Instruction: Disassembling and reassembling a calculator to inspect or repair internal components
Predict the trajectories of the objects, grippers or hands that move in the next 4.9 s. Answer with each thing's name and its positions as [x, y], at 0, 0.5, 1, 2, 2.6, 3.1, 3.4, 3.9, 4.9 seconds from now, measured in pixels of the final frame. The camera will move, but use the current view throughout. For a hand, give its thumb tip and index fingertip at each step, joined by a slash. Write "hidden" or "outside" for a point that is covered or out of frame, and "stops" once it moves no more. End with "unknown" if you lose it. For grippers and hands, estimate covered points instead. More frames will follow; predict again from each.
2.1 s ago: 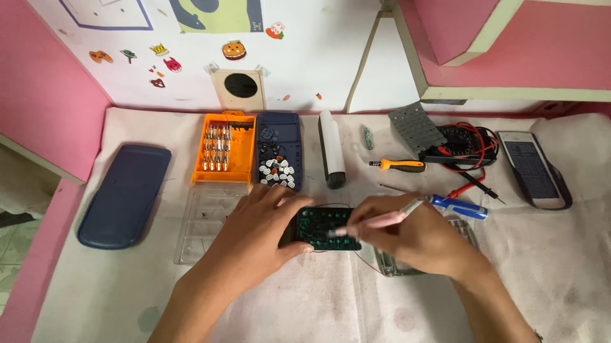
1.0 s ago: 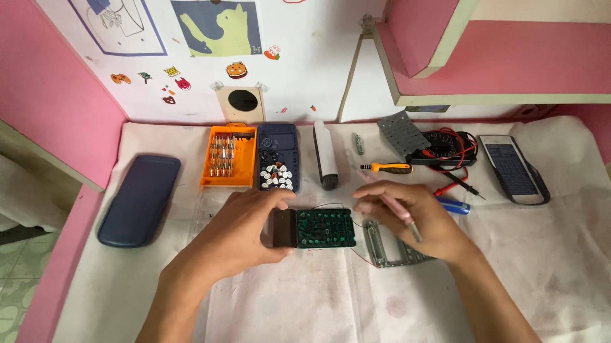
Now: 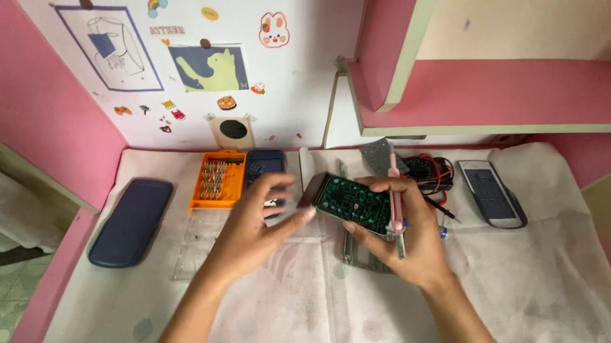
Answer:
green circuit board with LCD: [349, 203] [322, 201] [281, 206] [282, 208] [297, 218] [301, 216] [300, 218] [297, 216] [288, 207]
pink-handled brush: [395, 205] [366, 215] [365, 225] [373, 226] [354, 221] [357, 231] [363, 230] [358, 241] [339, 262]
gray calculator front frame: [377, 253] [377, 253] [314, 276] [308, 291] stops
left hand: [308, 215]/[298, 184] [302, 185]/[307, 200] [264, 156]/[285, 172] [254, 170]/[269, 165] [279, 190]/[275, 209] [282, 193]/[276, 225] [282, 193]/[274, 223] [277, 190]/[272, 223] [264, 187]/[264, 220]
right hand: [351, 225]/[374, 193] [314, 241]/[353, 199] [327, 252]/[334, 210] [353, 229]/[345, 212] [331, 224]/[325, 218] [335, 233]/[321, 224] [338, 231]/[329, 225] [330, 248]/[319, 240] [311, 262]/[295, 245]

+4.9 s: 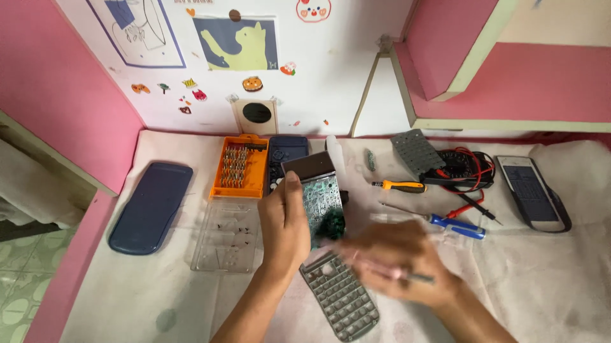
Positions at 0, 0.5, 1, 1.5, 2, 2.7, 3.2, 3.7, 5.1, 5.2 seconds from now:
green circuit board with LCD: [319, 200] [312, 200] [313, 199] [328, 203] [344, 219] [350, 226] [347, 222] [367, 215] [353, 196] [353, 203]
pink-handled brush: [382, 267] [387, 249] [380, 243] [400, 236] [434, 220] [442, 226] [433, 221] [423, 219] [396, 244] [404, 225]
left hand: [294, 178]/[292, 213] [283, 175]/[297, 211] [284, 176]/[297, 210] [310, 176]/[314, 210] [346, 204]/[352, 207] [347, 202]/[350, 179] [347, 198]/[351, 188] [358, 207]/[345, 215] [348, 206]/[347, 194] [347, 209]/[347, 191]
right hand: [350, 265]/[332, 245] [358, 236]/[349, 236] [352, 239]/[341, 222] [368, 225]/[362, 216] [403, 203]/[399, 186] [394, 215]/[387, 203] [396, 202]/[396, 194] [395, 201]/[383, 192] [388, 223]/[363, 208] [383, 221]/[365, 207]

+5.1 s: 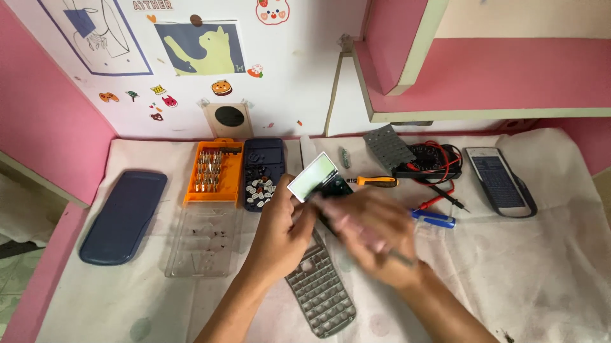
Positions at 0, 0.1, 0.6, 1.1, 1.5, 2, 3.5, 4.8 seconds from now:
green circuit board with LCD: [325, 191] [325, 197] [327, 197] [324, 190] [326, 196] [329, 186] [314, 226] [310, 226]
pink-handled brush: [363, 232] [371, 214] [377, 209] [359, 233] [378, 219] [353, 230] [348, 195] [344, 197]
right hand: [353, 213]/[331, 200] [350, 211]/[334, 199] [349, 196]/[342, 185] [332, 218]/[316, 206] [345, 203]/[342, 193] [327, 217]/[318, 202] [351, 203]/[334, 186] [355, 198]/[333, 198]

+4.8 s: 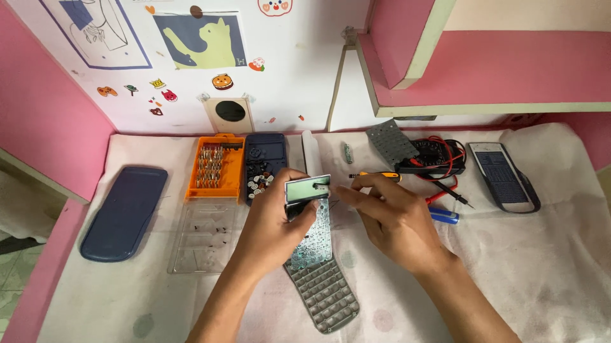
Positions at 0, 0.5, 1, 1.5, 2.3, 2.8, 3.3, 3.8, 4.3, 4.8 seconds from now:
green circuit board with LCD: [311, 223] [314, 231] [310, 234] [284, 261] [275, 264] [273, 249] [282, 249] [287, 258] [291, 266] [295, 241]
pink-handled brush: [346, 193] [350, 204] [358, 173] [340, 221] [340, 234] [354, 234] [351, 224] [351, 213] [350, 224] [359, 181]
left hand: [314, 203]/[314, 185] [316, 212]/[314, 189] [318, 224]/[323, 196] [303, 245]/[321, 208] [299, 251]/[308, 230] [291, 234]/[300, 200] [304, 236]/[313, 203] [309, 245]/[317, 216] [316, 252]/[320, 244] [305, 214]/[315, 193]
right hand: [357, 194]/[335, 195] [364, 201]/[342, 209] [369, 181]/[351, 166] [355, 219]/[331, 222] [347, 233]/[317, 238] [356, 243]/[331, 247] [352, 224]/[326, 232] [358, 214]/[336, 216] [351, 226]/[328, 228] [370, 187]/[356, 176]

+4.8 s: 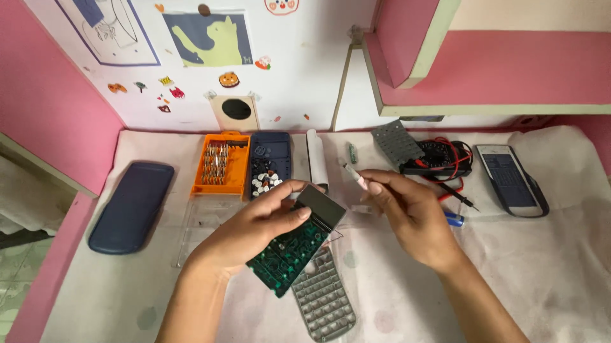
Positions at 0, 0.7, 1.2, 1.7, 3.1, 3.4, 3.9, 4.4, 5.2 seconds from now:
green circuit board with LCD: [297, 240] [335, 222] [335, 184] [305, 176] [286, 161] [286, 162] [279, 157] [284, 161] [285, 155]
pink-handled brush: [362, 181] [365, 220] [373, 187] [365, 175] [336, 201] [317, 204] [311, 205] [324, 203] [355, 187]
left hand: [308, 213]/[317, 192] [306, 191]/[325, 188] [316, 222]/[303, 225] [303, 191]/[314, 177] [297, 181]/[294, 159] [296, 180]/[296, 162] [289, 176]/[289, 160] [292, 178]/[292, 161] [296, 180]/[293, 152]
right hand: [373, 187]/[359, 176] [352, 213]/[341, 201] [341, 196]/[353, 197] [364, 182]/[356, 174] [340, 210]/[317, 190] [335, 216]/[311, 196] [328, 215]/[308, 201] [339, 214]/[316, 202] [356, 198]/[348, 180]

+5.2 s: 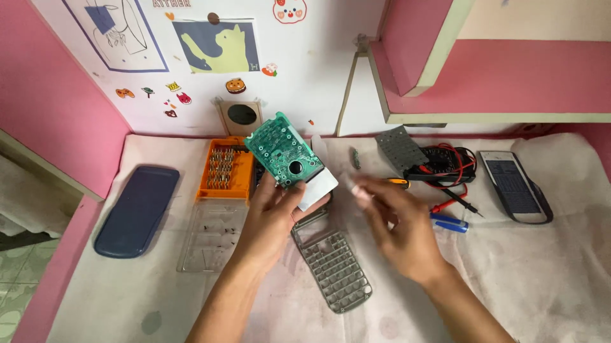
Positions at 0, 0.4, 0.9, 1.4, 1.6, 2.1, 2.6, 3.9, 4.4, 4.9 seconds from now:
green circuit board with LCD: [291, 160] [313, 170] [341, 238] [342, 231] [331, 226] [318, 213] [336, 207] [337, 214] [342, 230] [370, 270]
pink-handled brush: [361, 192] [389, 192] [385, 214] [386, 205] [379, 202] [381, 189] [345, 189] [347, 206] [382, 201] [386, 218]
left hand: [302, 185]/[299, 157] [318, 194]/[314, 173] [320, 222]/[329, 208] [313, 220]/[309, 173] [311, 206]/[309, 173] [306, 183]/[311, 183] [328, 199]/[333, 165] [310, 190]/[311, 162] [315, 205]/[322, 171] [299, 214]/[296, 209]
right hand: [362, 203]/[354, 185] [370, 190]/[363, 182] [355, 212]/[350, 205] [354, 213]/[366, 195] [348, 216]/[362, 201] [364, 196]/[366, 196] [346, 201]/[345, 182] [359, 216]/[347, 195] [350, 215]/[349, 205] [359, 238]/[357, 239]

